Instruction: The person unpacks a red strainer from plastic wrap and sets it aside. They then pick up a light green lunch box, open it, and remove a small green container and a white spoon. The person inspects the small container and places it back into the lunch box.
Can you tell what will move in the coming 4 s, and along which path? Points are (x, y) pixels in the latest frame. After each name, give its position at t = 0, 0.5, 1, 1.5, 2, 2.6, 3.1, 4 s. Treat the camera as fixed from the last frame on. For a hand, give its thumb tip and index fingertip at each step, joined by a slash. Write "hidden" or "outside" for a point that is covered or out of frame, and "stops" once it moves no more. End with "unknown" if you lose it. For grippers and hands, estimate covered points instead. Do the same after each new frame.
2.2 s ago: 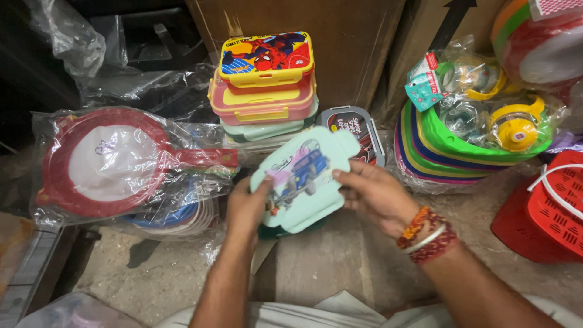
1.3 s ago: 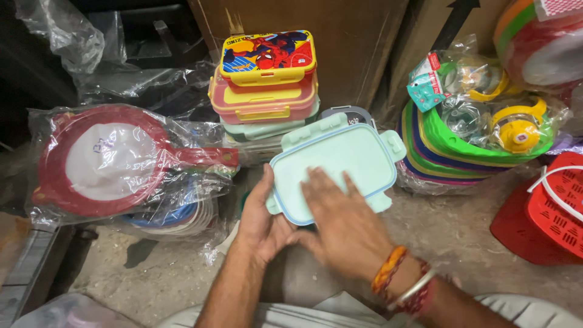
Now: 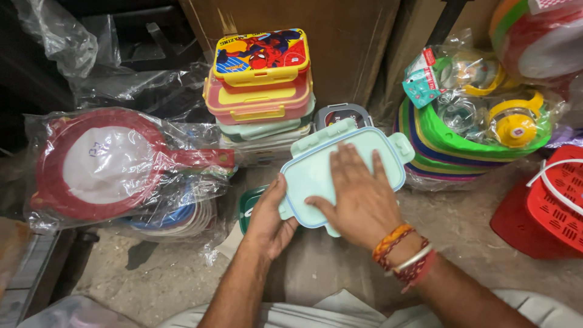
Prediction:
light green lunch box lid with Paris print: (343, 177) (345, 179) (342, 180) (323, 178) (313, 166) (311, 158) (305, 157) (312, 159)
left hand: (278, 175)/(301, 169) (281, 174)/(300, 169) (276, 172)/(295, 167) (239, 157)/(280, 156) (261, 160)/(284, 155) (272, 171)/(282, 167) (257, 168)/(278, 165) (263, 170)/(281, 165)
right hand: (308, 200)/(335, 153) (292, 221)/(296, 169) (311, 191)/(321, 147) (376, 150)/(379, 140) (365, 149)/(364, 141) (310, 223)/(298, 208) (304, 211)/(320, 201) (293, 240)/(293, 191)

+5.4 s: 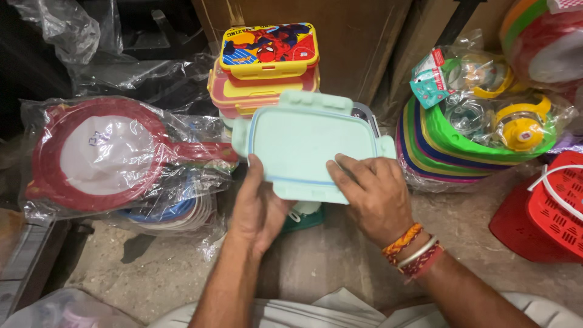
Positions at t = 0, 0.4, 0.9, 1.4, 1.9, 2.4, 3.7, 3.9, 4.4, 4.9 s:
light green lunch box lid with Paris print: (312, 146) (315, 153) (293, 148) (295, 146) (288, 148) (286, 151) (301, 146) (307, 149) (301, 143) (288, 134)
left hand: (253, 157)/(285, 146) (291, 172)/(303, 165) (263, 159)/(276, 149) (266, 159)/(277, 148) (254, 156)/(268, 147) (250, 155)/(263, 151) (248, 160)/(265, 151) (254, 161)/(272, 152) (247, 160)/(272, 152) (237, 156)/(254, 143)
right hand: (347, 187)/(331, 161) (307, 222)/(303, 182) (281, 258)/(303, 190) (287, 237)/(305, 187) (312, 214)/(318, 203) (339, 204)/(325, 195) (295, 226)/(316, 174) (294, 233)/(300, 184) (302, 234)/(284, 204) (315, 204)/(313, 183)

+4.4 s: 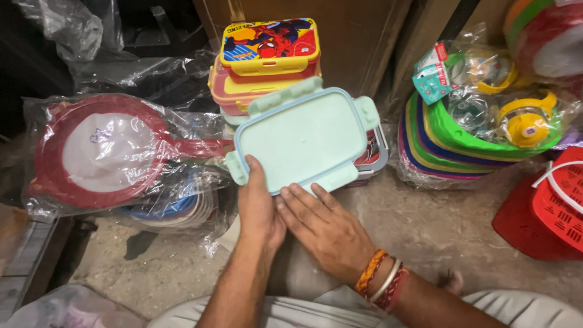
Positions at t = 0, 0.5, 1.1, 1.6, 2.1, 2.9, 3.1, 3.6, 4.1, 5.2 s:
light green lunch box lid with Paris print: (302, 140) (288, 132) (327, 161) (318, 158) (322, 165) (328, 169) (329, 169) (324, 164) (335, 169) (335, 170)
left hand: (247, 158)/(272, 150) (237, 154)/(254, 141) (267, 161)/(285, 157) (246, 155)/(274, 152) (274, 164)/(276, 154) (282, 167)/(285, 158) (283, 168)/(286, 158) (255, 158)/(285, 154) (255, 161)/(296, 159) (257, 162)/(298, 157)
right hand: (302, 232)/(284, 202) (315, 202)/(313, 181) (304, 212)/(314, 157) (370, 147)/(404, 113) (368, 156)/(375, 150) (361, 154)/(384, 131) (362, 154)/(387, 132) (345, 165)/(359, 139) (290, 247)/(287, 192) (325, 193)/(310, 182)

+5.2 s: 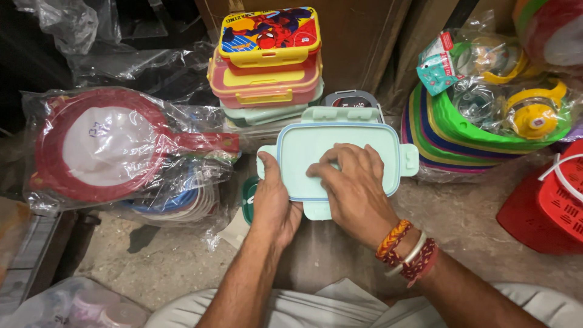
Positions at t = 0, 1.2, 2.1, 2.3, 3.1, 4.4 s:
light green lunch box lid with Paris print: (338, 161) (298, 140) (324, 145) (321, 154) (358, 147) (358, 137)
left hand: (259, 153)/(301, 149) (227, 146)/(272, 132) (272, 153)/(289, 143) (271, 154)/(286, 143) (288, 173)/(287, 166) (308, 189)/(289, 179)
right hand: (329, 185)/(313, 174) (337, 177)/(326, 153) (292, 239)/(292, 173) (327, 173)/(350, 127) (385, 149)/(373, 145) (318, 205)/(321, 180)

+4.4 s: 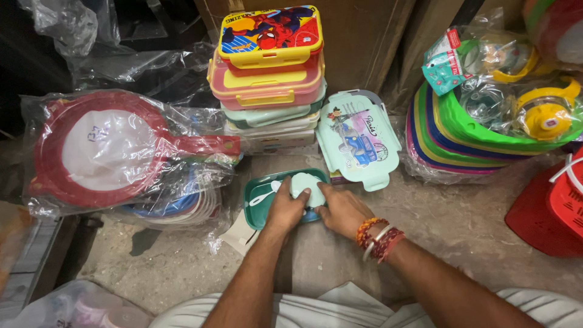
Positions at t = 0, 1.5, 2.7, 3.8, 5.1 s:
small green container with mint lid: (308, 190) (308, 162) (316, 170) (301, 181) (315, 162)
left hand: (308, 192)/(289, 181) (275, 153)/(305, 146) (281, 170)/(297, 154) (271, 163)/(306, 158) (279, 153)/(310, 142)
right hand: (318, 208)/(321, 182) (303, 190)/(321, 148) (272, 246)/(282, 166) (315, 178)/(304, 160) (321, 181)/(326, 129)

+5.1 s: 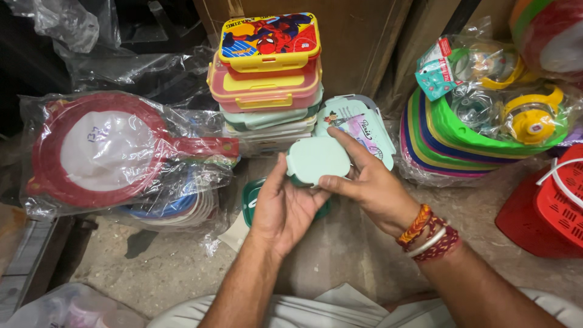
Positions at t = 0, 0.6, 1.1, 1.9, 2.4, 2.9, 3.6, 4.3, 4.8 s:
small green container with mint lid: (319, 161) (316, 163) (314, 164) (329, 165) (328, 169) (325, 171) (315, 164) (310, 163) (319, 166)
left hand: (281, 154)/(311, 143) (285, 158)/(295, 154) (303, 167)/(293, 142) (307, 164)/(304, 146) (313, 173)/(306, 157) (287, 161)/(307, 159) (296, 160)/(309, 151) (308, 168)/(293, 142) (308, 167)/(297, 142)
right hand: (322, 181)/(327, 130) (321, 178)/(313, 150) (337, 168)/(324, 148) (323, 176)/(327, 150) (343, 161)/(333, 137) (347, 153)/(349, 149) (318, 185)/(329, 147) (335, 169)/(333, 149) (334, 171)/(333, 153)

